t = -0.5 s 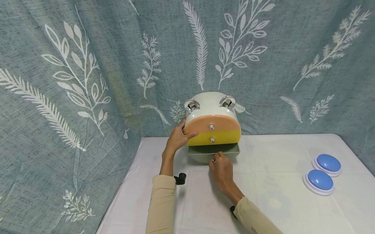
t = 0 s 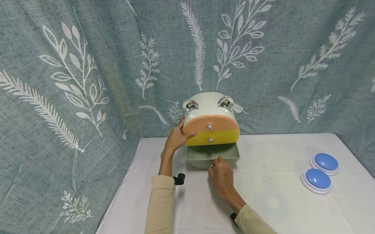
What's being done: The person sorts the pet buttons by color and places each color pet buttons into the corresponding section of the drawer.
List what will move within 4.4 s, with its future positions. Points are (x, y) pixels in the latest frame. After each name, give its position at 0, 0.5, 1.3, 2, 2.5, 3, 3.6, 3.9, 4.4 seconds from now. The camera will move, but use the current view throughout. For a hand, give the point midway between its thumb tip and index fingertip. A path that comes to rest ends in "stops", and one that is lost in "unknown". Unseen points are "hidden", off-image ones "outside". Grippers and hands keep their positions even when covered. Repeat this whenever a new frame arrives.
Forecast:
blue pet button: (317, 180) (317, 180) (317, 180) (317, 180) (316, 177) (305, 167) (266, 153) (239, 151) (214, 151)
right hand: (203, 165) (204, 165) (253, 159) (296, 170) (298, 170) (288, 163) (251, 150) (226, 147) (204, 149)

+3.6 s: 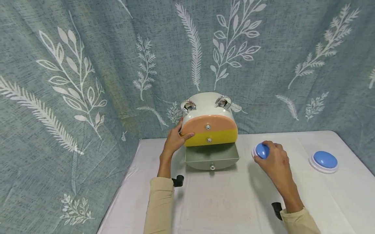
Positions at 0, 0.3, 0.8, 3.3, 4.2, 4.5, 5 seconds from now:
blue pet button: (264, 152) (237, 150) (213, 151) (206, 152) stops
blue pet button: (324, 161) (324, 161) (324, 161) (324, 161) (322, 159) (302, 154) (239, 145)
right hand: (249, 149) (224, 147) (202, 149) (317, 155) (311, 160) (290, 153) (228, 144)

